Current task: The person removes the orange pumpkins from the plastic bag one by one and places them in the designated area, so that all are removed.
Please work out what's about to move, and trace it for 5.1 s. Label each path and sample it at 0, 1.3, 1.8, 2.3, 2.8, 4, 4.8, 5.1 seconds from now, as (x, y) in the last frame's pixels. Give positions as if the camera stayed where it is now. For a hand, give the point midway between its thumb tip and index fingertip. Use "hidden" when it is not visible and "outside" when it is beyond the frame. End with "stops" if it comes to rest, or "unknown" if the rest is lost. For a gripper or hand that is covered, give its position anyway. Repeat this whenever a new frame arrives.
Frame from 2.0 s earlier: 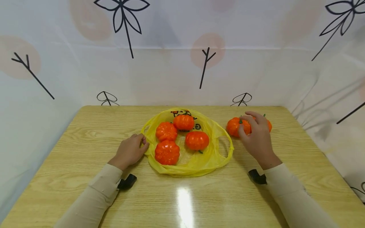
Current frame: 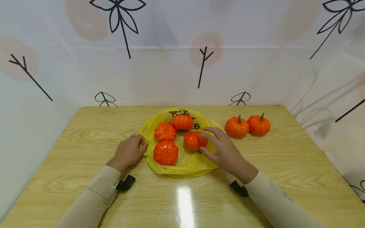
small orange pumpkin: (196, 141) (197, 141) (197, 141) (197, 141) (198, 141) (202, 134) (218, 127) (225, 123)

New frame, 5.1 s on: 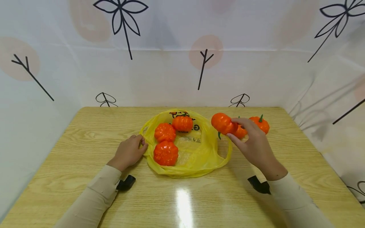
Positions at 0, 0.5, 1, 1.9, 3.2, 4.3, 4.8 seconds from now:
small orange pumpkin: (224, 124) (233, 120) (242, 115) (246, 113) (251, 112) (264, 110) (269, 109)
right hand: (236, 130) (245, 125) (254, 120) (258, 118) (262, 117) (275, 113) (281, 112)

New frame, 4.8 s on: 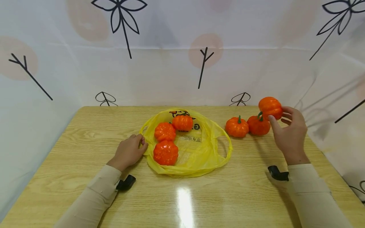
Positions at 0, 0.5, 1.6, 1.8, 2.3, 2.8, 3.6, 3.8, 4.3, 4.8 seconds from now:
small orange pumpkin: (270, 108) (275, 110) (280, 116) (282, 118) (280, 125) stops
right hand: (283, 111) (287, 111) (294, 117) (295, 118) (295, 121) (300, 125) (296, 122) (287, 121) (267, 121) (245, 127)

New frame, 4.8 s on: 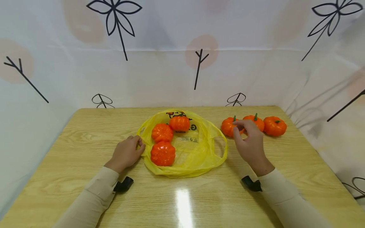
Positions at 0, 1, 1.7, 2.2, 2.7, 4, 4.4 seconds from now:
right hand: (241, 127) (206, 135) (183, 141) (174, 144) (173, 146) (165, 154) (165, 156)

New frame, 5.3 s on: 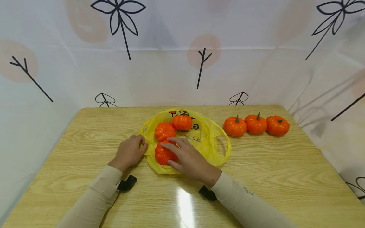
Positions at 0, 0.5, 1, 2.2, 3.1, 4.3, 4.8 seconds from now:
small orange pumpkin: (167, 153) (167, 153) (168, 154) (176, 155) stops
right hand: (169, 154) (169, 154) (170, 154) (177, 157) stops

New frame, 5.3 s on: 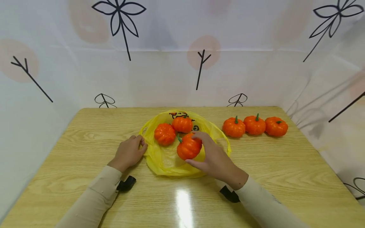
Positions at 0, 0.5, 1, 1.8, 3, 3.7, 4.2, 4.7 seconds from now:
small orange pumpkin: (189, 147) (206, 140) (221, 135) (236, 133) (254, 132) (258, 139) (262, 139) (263, 139)
right hand: (195, 150) (213, 143) (226, 137) (242, 135) (261, 133) (266, 139) (270, 141) (273, 140)

